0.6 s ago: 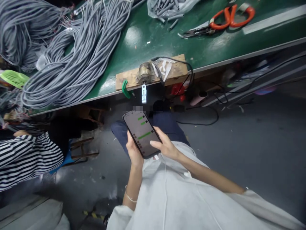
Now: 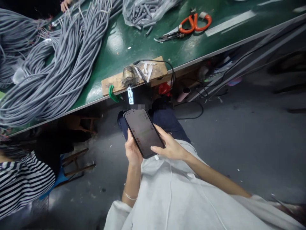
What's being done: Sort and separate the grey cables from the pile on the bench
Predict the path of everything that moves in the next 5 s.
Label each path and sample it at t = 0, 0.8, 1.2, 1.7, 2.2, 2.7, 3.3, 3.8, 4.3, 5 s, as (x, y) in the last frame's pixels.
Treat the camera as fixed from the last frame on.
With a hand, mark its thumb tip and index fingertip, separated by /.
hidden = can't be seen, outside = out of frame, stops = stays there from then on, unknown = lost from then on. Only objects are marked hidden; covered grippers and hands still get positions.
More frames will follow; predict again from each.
left hand: (131, 136)/(132, 123) (145, 144)/(137, 123) (145, 141)/(136, 123) (142, 137)/(136, 124) (144, 139)/(136, 123) (149, 146)/(136, 123) (144, 138)/(137, 124) (144, 142)/(136, 122) (146, 138)/(135, 124) (143, 137)/(135, 123)
right hand: (150, 147)/(147, 123) (152, 140)/(148, 124) (152, 140)/(148, 123) (151, 138)/(147, 124) (152, 138)/(148, 125) (152, 139)/(148, 123) (152, 140)/(147, 124) stops

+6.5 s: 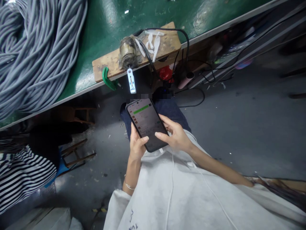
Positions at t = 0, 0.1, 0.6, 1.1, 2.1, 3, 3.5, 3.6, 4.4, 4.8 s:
black smartphone: (148, 124) (149, 125) (153, 126) (156, 128) (160, 124) (156, 124) stops
left hand: (148, 134)/(139, 116) (146, 132)/(139, 116) (151, 140)/(143, 115) (150, 145)/(147, 117) (152, 141)/(149, 114) (150, 139)/(147, 113) (150, 140)/(145, 112) (150, 140)/(144, 112) (152, 141)/(144, 113) (156, 143)/(146, 114)
right hand: (153, 133)/(150, 113) (154, 128)/(150, 114) (167, 119)/(160, 106) (159, 118)/(148, 109) (174, 123)/(162, 121) (170, 131)/(161, 116) (165, 139)/(159, 114) (165, 137)/(159, 114) (162, 134)/(158, 114) (153, 122)/(157, 103)

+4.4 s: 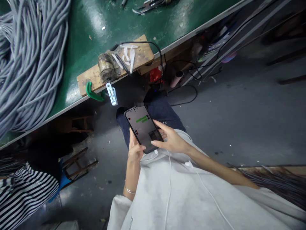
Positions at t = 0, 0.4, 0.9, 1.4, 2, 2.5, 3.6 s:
black smartphone: (144, 129) (146, 129) (146, 127) (137, 127) (132, 126) (129, 139) (126, 133)
left hand: (143, 147)/(134, 120) (147, 148)/(136, 121) (143, 142)/(136, 118) (126, 129)/(139, 118) (129, 121)/(136, 120) (127, 133)/(133, 135) (112, 132)/(128, 122)
right hand: (152, 139)/(147, 119) (143, 129)/(145, 109) (148, 118)/(144, 108) (153, 110)/(149, 105) (148, 98)/(147, 95) (149, 94)/(150, 90) (140, 140)/(135, 126)

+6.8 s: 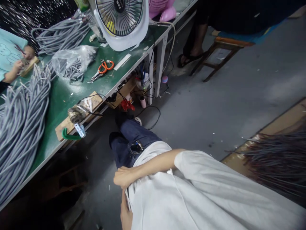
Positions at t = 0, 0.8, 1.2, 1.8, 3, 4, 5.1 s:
black smartphone: (128, 198) (101, 196) (108, 188) (112, 180) (111, 174) (113, 166) (111, 157)
left hand: (133, 200)/(128, 188) (80, 212)/(100, 181) (91, 195)/(106, 174) (98, 182)/(112, 169) (96, 178)/(111, 163) (97, 169)/(112, 154) (97, 161)/(108, 149)
right hand: (123, 186)/(123, 186) (113, 169)/(112, 169) (103, 179)/(94, 174) (99, 181)/(93, 174) (114, 169)/(106, 167) (117, 160)/(108, 146) (120, 171)/(110, 143)

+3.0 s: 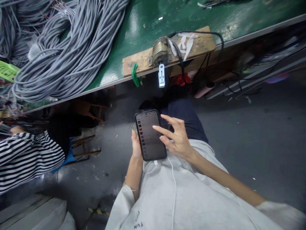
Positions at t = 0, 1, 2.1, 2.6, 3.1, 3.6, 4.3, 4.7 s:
black smartphone: (151, 135) (154, 129) (156, 120) (155, 120) (154, 119) (154, 119) (141, 122) (155, 124)
left hand: (132, 127)/(151, 125) (137, 121)/(160, 119) (139, 115)/(155, 111) (139, 114)/(154, 111) (139, 114)/(153, 110) (139, 115)/(156, 112) (128, 117)/(141, 111) (141, 120)/(148, 118)
right hand: (161, 134)/(151, 127) (166, 128)/(170, 109) (160, 138)/(166, 108) (160, 136)/(163, 108) (156, 135)/(161, 107) (162, 128)/(165, 106) (170, 117)/(168, 110) (151, 121)/(146, 109)

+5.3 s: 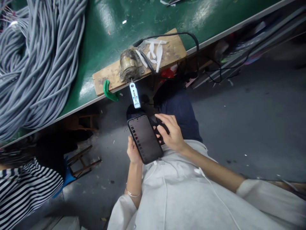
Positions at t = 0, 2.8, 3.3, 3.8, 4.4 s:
black smartphone: (145, 139) hidden (116, 178) (130, 144) (133, 141)

